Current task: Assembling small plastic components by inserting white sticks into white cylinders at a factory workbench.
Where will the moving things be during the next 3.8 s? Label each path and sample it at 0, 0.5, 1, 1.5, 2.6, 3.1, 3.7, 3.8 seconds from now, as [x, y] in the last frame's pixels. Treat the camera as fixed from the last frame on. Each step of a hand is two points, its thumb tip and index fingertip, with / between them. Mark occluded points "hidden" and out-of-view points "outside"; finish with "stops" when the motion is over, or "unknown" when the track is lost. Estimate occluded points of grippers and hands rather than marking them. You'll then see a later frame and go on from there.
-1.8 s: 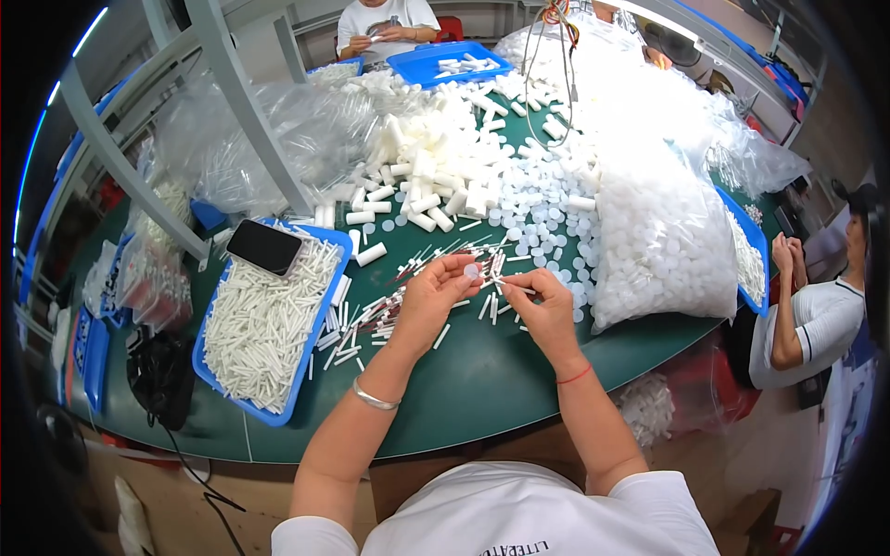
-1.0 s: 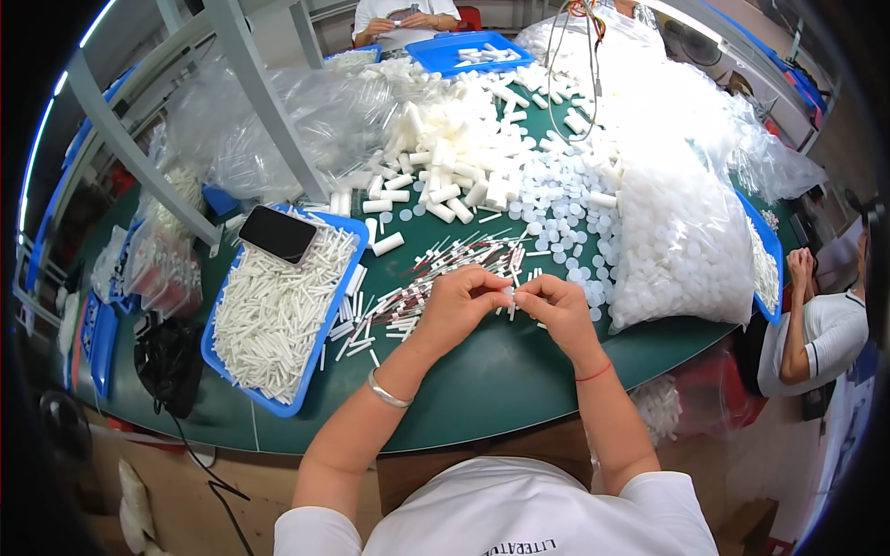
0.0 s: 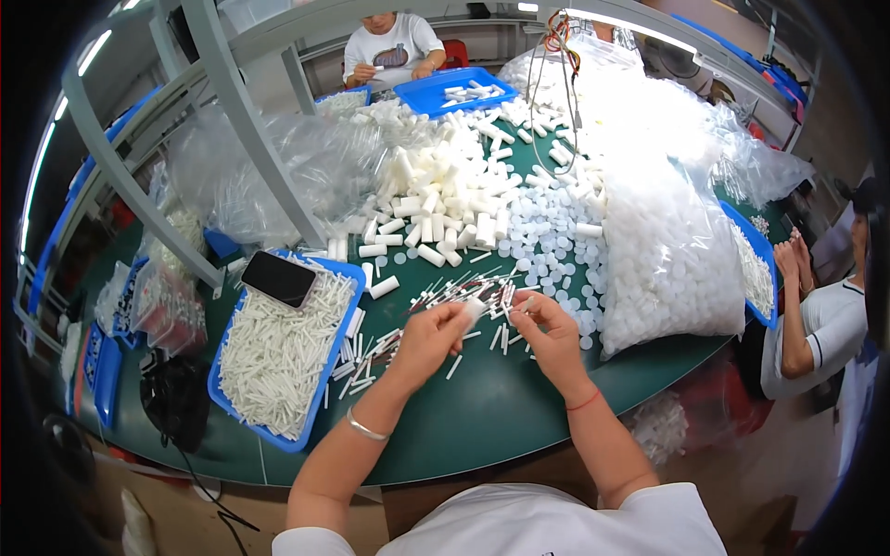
thin white-sleeved stick: [517, 310] [499, 327] hidden hidden hidden hidden hidden hidden
white foam cylinder: [471, 311] [482, 340] [474, 346] [464, 336] [478, 316] [473, 325] [463, 354] [461, 355]
clear plastic tube: hidden hidden hidden hidden hidden [446, 325] [442, 356] [444, 356]
left hand: [465, 311]/[469, 307] [483, 342]/[487, 330] [471, 341]/[480, 332] [455, 288]/[444, 272] [408, 226]/[397, 223] [453, 327]/[460, 326] [459, 354]/[450, 351] [462, 356]/[451, 353]
right hand: [519, 313]/[517, 308] [497, 338]/[495, 325] [499, 340]/[496, 331] [472, 349]/[469, 326] [480, 329]/[480, 309] [475, 334]/[471, 313] [469, 362]/[461, 348] [469, 364]/[460, 350]

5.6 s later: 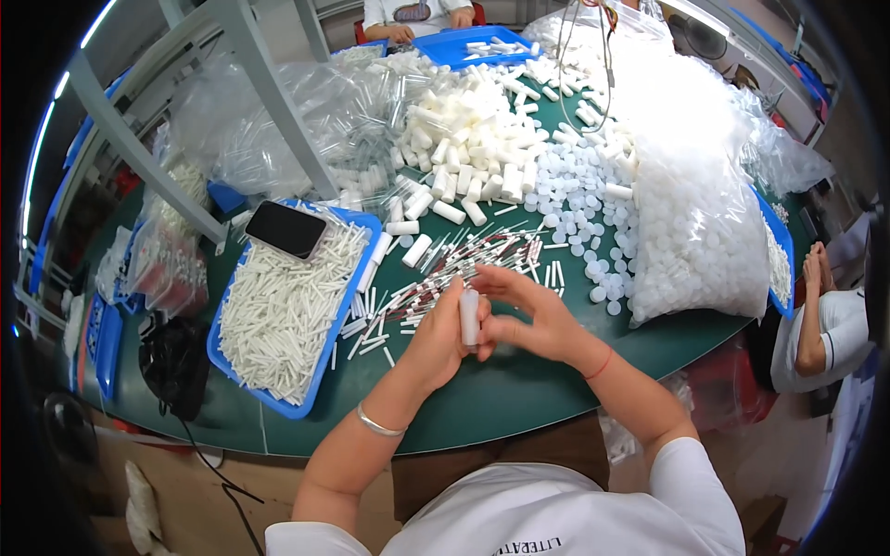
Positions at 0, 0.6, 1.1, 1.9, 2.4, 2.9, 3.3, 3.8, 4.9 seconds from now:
white foam cylinder: [470, 317] [532, 393] [624, 439] hidden hidden hidden hidden hidden hidden
clear plastic tube: [470, 317] [532, 393] [624, 439] hidden hidden hidden hidden hidden hidden
thin metal stick with wires: hidden hidden hidden hidden hidden [407, 280] [393, 246] [484, 268] [495, 268]
thin white sleeve: hidden hidden hidden hidden hidden hidden hidden [467, 292] [486, 277]
left hand: [456, 277]/[480, 317] [532, 340]/[567, 372] [515, 338]/[514, 314] [479, 296]/[468, 271] [374, 357]/[375, 339] [395, 341]/[393, 334] [396, 322]/[397, 297] [460, 297]/[466, 291] [465, 276]/[462, 274]
right hand: [487, 327]/[480, 268] [533, 414]/[543, 360] [614, 452]/[625, 425] [579, 362]/[576, 351] [388, 306]/[386, 303] [423, 266]/[423, 265] [410, 244]/[412, 246] [505, 247]/[484, 248] [503, 259]/[501, 263]

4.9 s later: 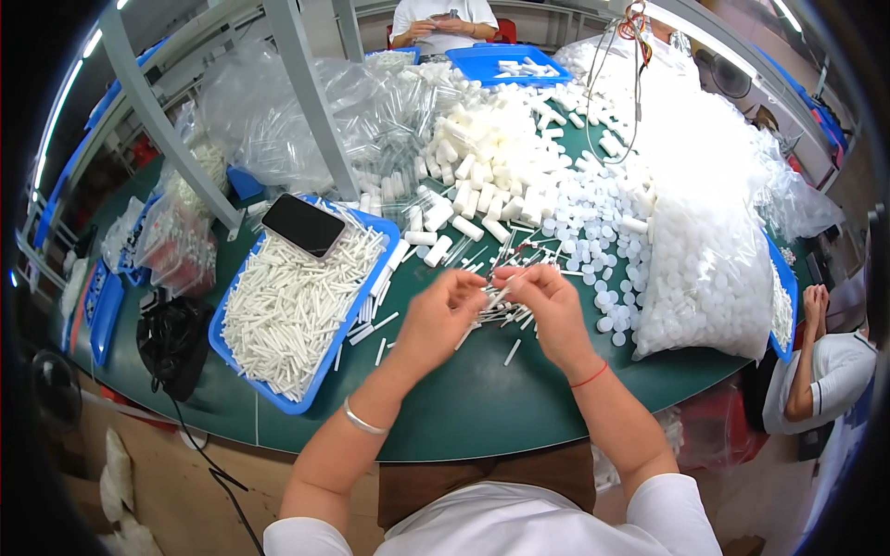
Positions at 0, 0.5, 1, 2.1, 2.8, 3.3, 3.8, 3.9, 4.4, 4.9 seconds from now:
thin metal stick with wires: [506, 288] [504, 274] [500, 288] [499, 297] [512, 294] [501, 282] [479, 299] [481, 298] hidden hidden
thin white sleeve: [496, 296] [512, 278] [513, 291] [510, 298] hidden hidden [478, 299] [480, 298] hidden hidden
translucent round cap: [423, 252] [425, 244] [460, 280] [470, 293] [503, 289] hidden hidden hidden hidden hidden
white foam cylinder: [438, 250] [438, 250] [438, 250] [438, 250] [438, 250] [453, 283] [465, 308] [467, 308] [462, 311] [471, 326]
left hand: [476, 294]/[473, 291] [425, 251]/[426, 239] [454, 282]/[457, 268] [464, 294]/[466, 285] [455, 256]/[447, 245] [449, 288]/[448, 272] [474, 313]/[464, 292] [476, 313]/[472, 299] [465, 316]/[462, 297] [470, 311]/[459, 287]
right hand: [515, 281]/[513, 284] [511, 277]/[507, 276] [499, 293]/[500, 287] [498, 300]/[499, 293] [509, 286]/[508, 290] [505, 283]/[504, 282] [481, 311]/[483, 298] [483, 310]/[487, 299] [493, 312]/[488, 303] [480, 328]/[473, 306]

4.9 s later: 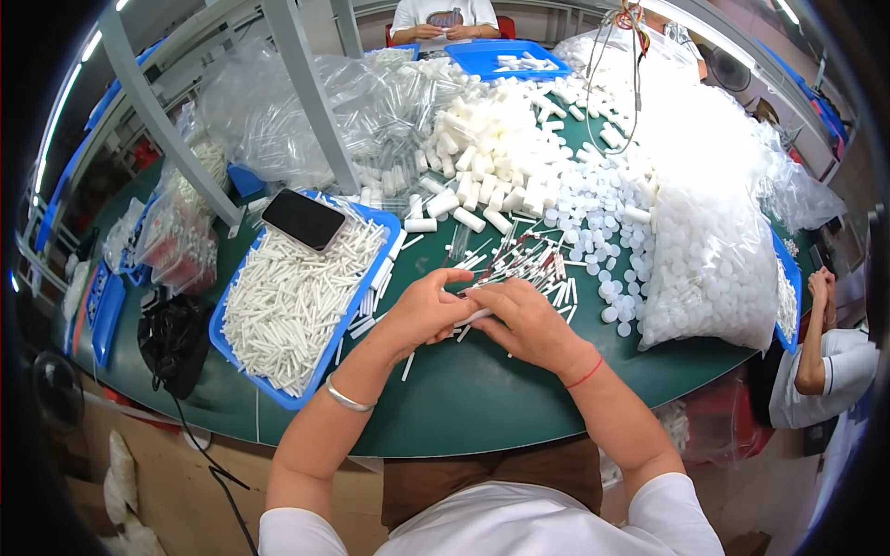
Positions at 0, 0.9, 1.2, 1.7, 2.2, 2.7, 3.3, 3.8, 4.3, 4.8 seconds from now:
white foam cylinder: [474, 317] [495, 287] [473, 311] [486, 303] [483, 303] [479, 303] [614, 448] hidden hidden hidden
clear plastic tube: [459, 243] [464, 286] [470, 311] [486, 303] [483, 303] [479, 303] [613, 448] hidden hidden hidden
thin metal stick with wires: hidden [449, 241] [449, 241] [449, 241] [449, 241] [449, 241] [449, 241] [449, 241] [438, 240] [529, 264]
left hand: [473, 302]/[462, 279] [473, 283]/[473, 275] [495, 311]/[475, 309] [482, 286]/[489, 314] [484, 295]/[490, 328] [470, 264]/[494, 300] [545, 373]/[540, 373] [493, 342]/[498, 338] [513, 334]/[518, 321] [502, 313]/[507, 302]
right hand: [484, 319]/[477, 297] [500, 293]/[495, 273] [488, 318]/[482, 292] [488, 309]/[475, 284] [488, 314]/[465, 293] [493, 300]/[479, 264] [594, 467]/[618, 419] [612, 475]/[624, 461] [454, 243]/[455, 239] [537, 250]/[530, 247]

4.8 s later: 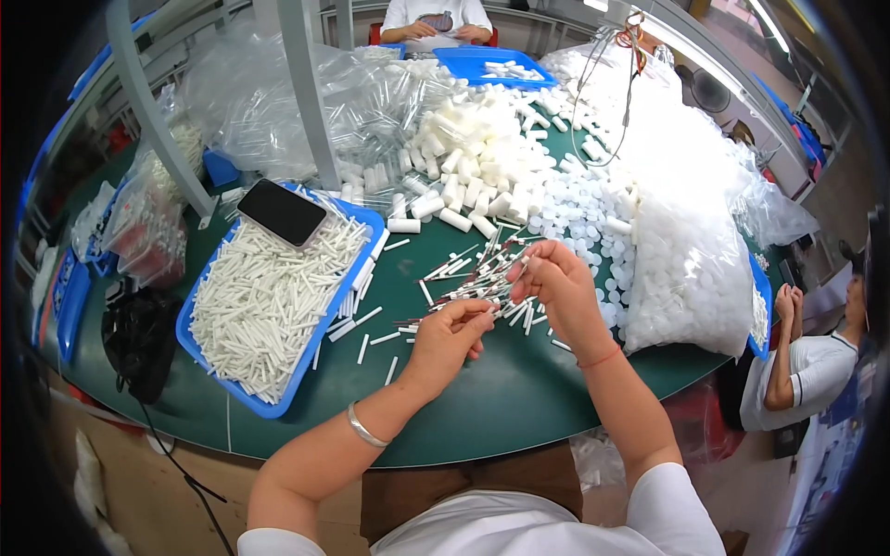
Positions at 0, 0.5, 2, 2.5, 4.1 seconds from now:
thin metal stick with wires: [524, 270] [507, 300] [570, 265] [551, 275] [544, 270]
thin white sleeve: [489, 311] [493, 310] [571, 268] [556, 279] hidden
translucent round cap: hidden hidden [524, 253] [498, 264] [542, 264]
white foam cylinder: [483, 224] [483, 224] [483, 224] [483, 224] [494, 261]
left hand: [490, 318]/[494, 308] [489, 322]/[493, 313] [528, 260]/[524, 243] [495, 275]/[494, 254] [488, 266]/[493, 253]
right hand: [530, 256]/[522, 253] [516, 294]/[510, 289] [554, 264]/[555, 258] [536, 278]/[538, 270] [540, 267]/[539, 270]

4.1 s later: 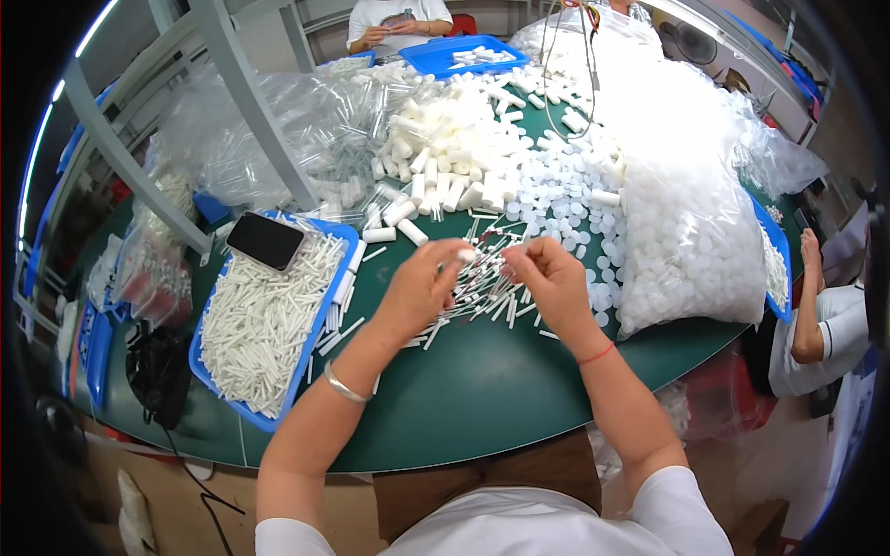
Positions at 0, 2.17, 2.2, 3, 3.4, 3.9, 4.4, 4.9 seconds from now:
white foam cylinder: [463, 257] [481, 269] [483, 269] [475, 291] [457, 313] [460, 319] [463, 325] [452, 318]
clear plastic tube: hidden hidden hidden [443, 294] [454, 314] [459, 319] [463, 325] [452, 318]
left hand: [459, 263]/[464, 249] [442, 207]/[429, 188] [440, 206]/[427, 187] [456, 299]/[455, 281] [480, 314]/[463, 301] [467, 300]/[480, 321] [467, 295]/[477, 327] [442, 280]/[471, 306]
right hand: [512, 257]/[513, 259] [491, 283]/[497, 264] [490, 282]/[497, 263] [486, 300]/[479, 281] [468, 325]/[460, 292] [470, 323]/[452, 292] [480, 305]/[443, 294] [467, 346]/[455, 275]

